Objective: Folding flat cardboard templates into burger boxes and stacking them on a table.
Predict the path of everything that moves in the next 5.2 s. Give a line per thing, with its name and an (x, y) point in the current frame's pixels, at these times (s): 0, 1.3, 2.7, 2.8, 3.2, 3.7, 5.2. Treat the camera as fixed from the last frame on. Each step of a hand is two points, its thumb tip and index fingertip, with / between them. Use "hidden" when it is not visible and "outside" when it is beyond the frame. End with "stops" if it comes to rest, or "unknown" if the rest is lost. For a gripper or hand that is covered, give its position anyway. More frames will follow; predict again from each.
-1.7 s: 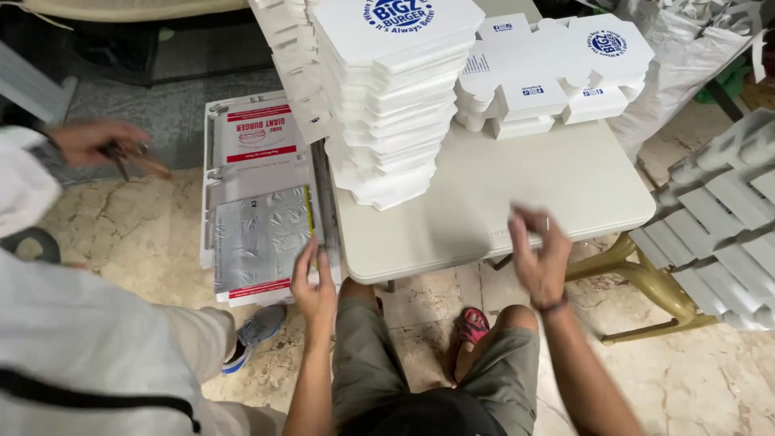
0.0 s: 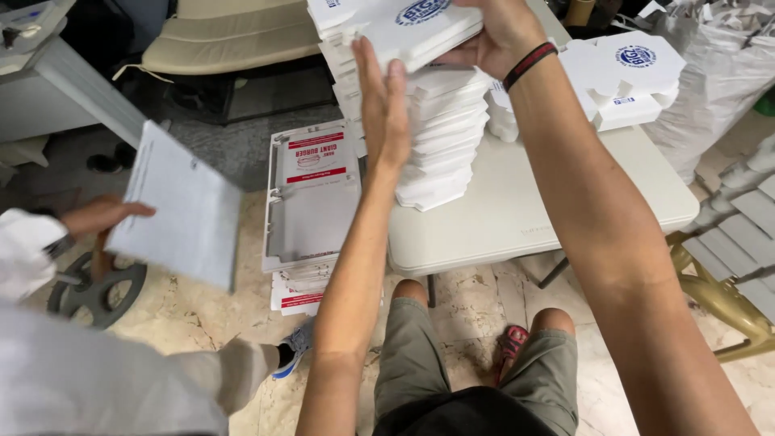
bundle of flat white burger box templates with blue logo: (409, 27) (457, 188) (495, 345) (485, 362) (535, 381) (541, 376) (533, 382)
left hand: (390, 67)/(362, 37) (380, 209)/(374, 177) (451, 288)/(455, 275) (442, 301)/(433, 295) (515, 299)/(515, 274) (529, 301)/(523, 331) (467, 325)/(474, 361)
right hand: (451, 8)/outside (561, 191)/(573, 167) (564, 281)/(563, 291) (546, 300)/(555, 307) (522, 325)/(554, 335) (519, 332)/(545, 335) (629, 415)/(599, 393)

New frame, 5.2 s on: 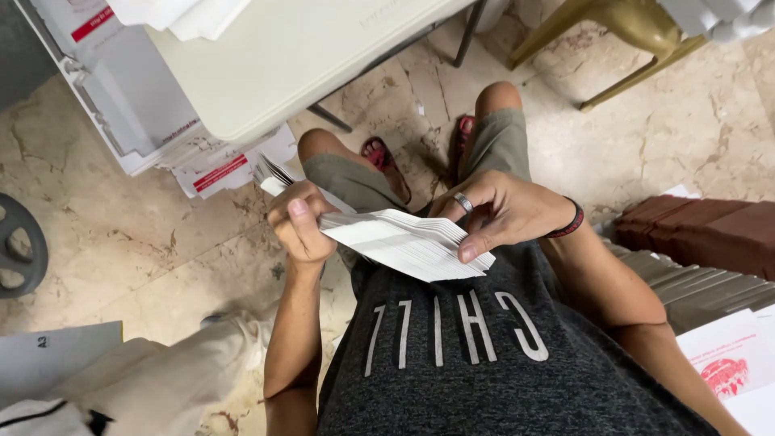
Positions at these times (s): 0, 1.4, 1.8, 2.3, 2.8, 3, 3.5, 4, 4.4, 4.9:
bundle of flat white burger box templates with blue logo: (381, 236) (392, 235) (392, 234) (395, 231) (400, 234) (402, 237) (398, 239) (397, 240) (418, 208) (432, 194)
left hand: (294, 203)/(328, 229) (315, 202)/(340, 227) (317, 204)/(342, 227) (315, 210)/(332, 244) (325, 210)/(341, 245) (331, 209)/(352, 238) (326, 211)/(344, 242) (324, 213)/(346, 242) (351, 196)/(384, 174) (381, 157)/(412, 169)
right hand: (454, 259)/(429, 243) (473, 237)/(441, 223) (468, 267)/(438, 228) (478, 278)/(434, 235) (468, 240)/(438, 206) (478, 272)/(443, 245) (477, 290)/(437, 241) (466, 256)/(433, 208) (468, 184)/(447, 181) outside

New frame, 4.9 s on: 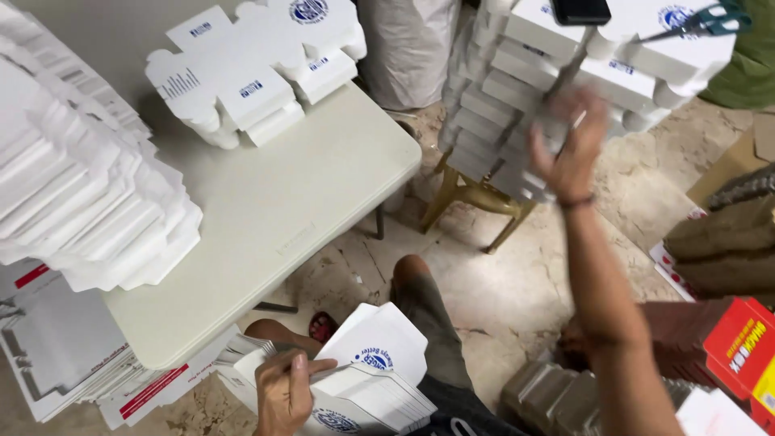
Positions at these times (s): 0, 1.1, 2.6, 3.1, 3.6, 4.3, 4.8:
bundle of flat white burger box templates with blue logo: (351, 378) (343, 390) (330, 408) (329, 411) stops
left hand: (298, 356)/(331, 358) (288, 368)/(324, 365) (265, 415)/(293, 421) (264, 422)/(292, 427) (271, 420)/(286, 418) (272, 413)/(294, 422) (268, 414)/(292, 424)
right hand: (527, 129)/(563, 104) (473, 337)/(423, 301) outside/(374, 401) outside/(374, 405) (390, 395)/(360, 397) outside/(360, 399) outside/(360, 400)

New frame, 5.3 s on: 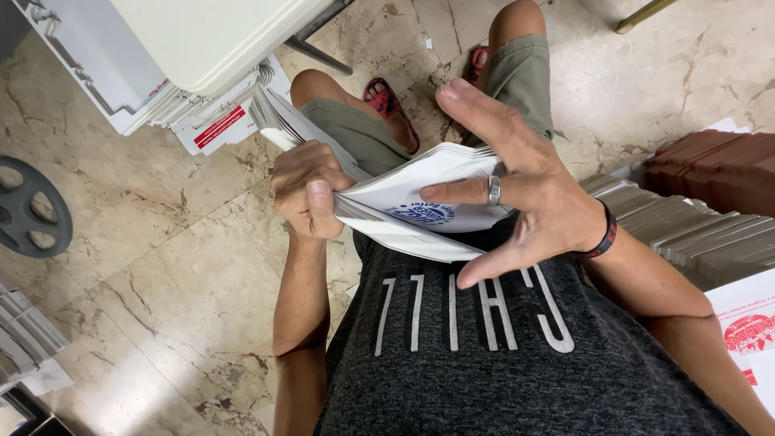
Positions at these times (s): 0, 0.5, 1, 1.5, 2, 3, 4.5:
bundle of flat white burger box templates with blue logo: (387, 200) (389, 196) (394, 199) (387, 170) (404, 174) (395, 184) (396, 207)
left hand: (317, 179)/(346, 194) (321, 183)/(347, 196) (325, 182)/(349, 198) (323, 77)/(331, 140) (314, 124)/(341, 158) (299, 148)/(329, 184) (319, 173)/(348, 199)
right hand: (456, 271)/(424, 197) (461, 260)/(431, 193) (444, 193)/(430, 181) (459, 141)/(431, 102) (454, 224)/(431, 156) (451, 236)/(418, 174) (447, 228)/(437, 187)

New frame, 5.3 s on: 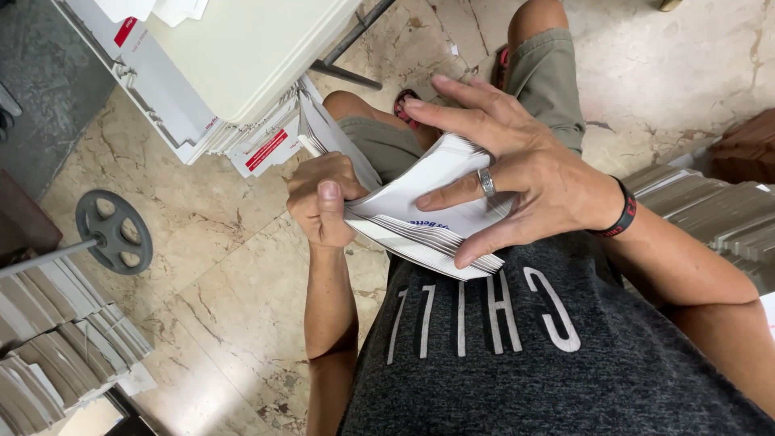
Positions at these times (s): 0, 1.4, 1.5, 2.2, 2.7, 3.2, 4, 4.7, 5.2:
left hand: (332, 181)/(362, 203) (339, 182)/(369, 205) (339, 182)/(370, 206) (343, 176)/(368, 202) (344, 179)/(368, 205) (343, 187)/(369, 210) (346, 176)/(373, 202) (350, 184)/(374, 209) (352, 175)/(377, 200)
right hand: (458, 266)/(422, 206) (456, 270)/(427, 200) (457, 268)/(426, 200) (446, 211)/(422, 207) (448, 266)/(426, 207) (453, 267)/(425, 214) (439, 268)/(418, 207) (445, 245)/(423, 193) (436, 280)/(415, 207)

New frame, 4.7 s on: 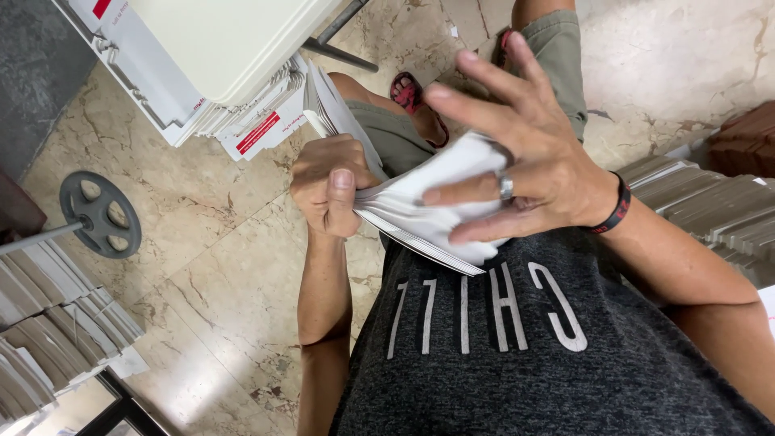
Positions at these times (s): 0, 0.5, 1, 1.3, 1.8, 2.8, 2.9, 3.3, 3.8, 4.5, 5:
bundle of flat white burger box templates with blue logo: (407, 200) (407, 197) (410, 208) (409, 213) (410, 212) (412, 214) (413, 214) (413, 224) (423, 216) (382, 138) outside
left hand: (346, 169)/(371, 196) (349, 160)/(374, 187) (351, 177)/(369, 201) (353, 185)/(373, 206) (358, 174)/(379, 197) (360, 189)/(377, 206) (360, 189)/(376, 207) (361, 191)/(382, 212) (363, 166)/(383, 190) outside/(296, 98) outside
right hand: (445, 236)/(424, 181) (436, 272)/(415, 195) (445, 272)/(421, 209) (452, 247)/(437, 179) (437, 286)/(413, 210) (448, 279)/(423, 222) (450, 279)/(425, 222) (448, 241)/(443, 230) (469, 276)/(436, 210) (463, 121)/(440, 75) outside

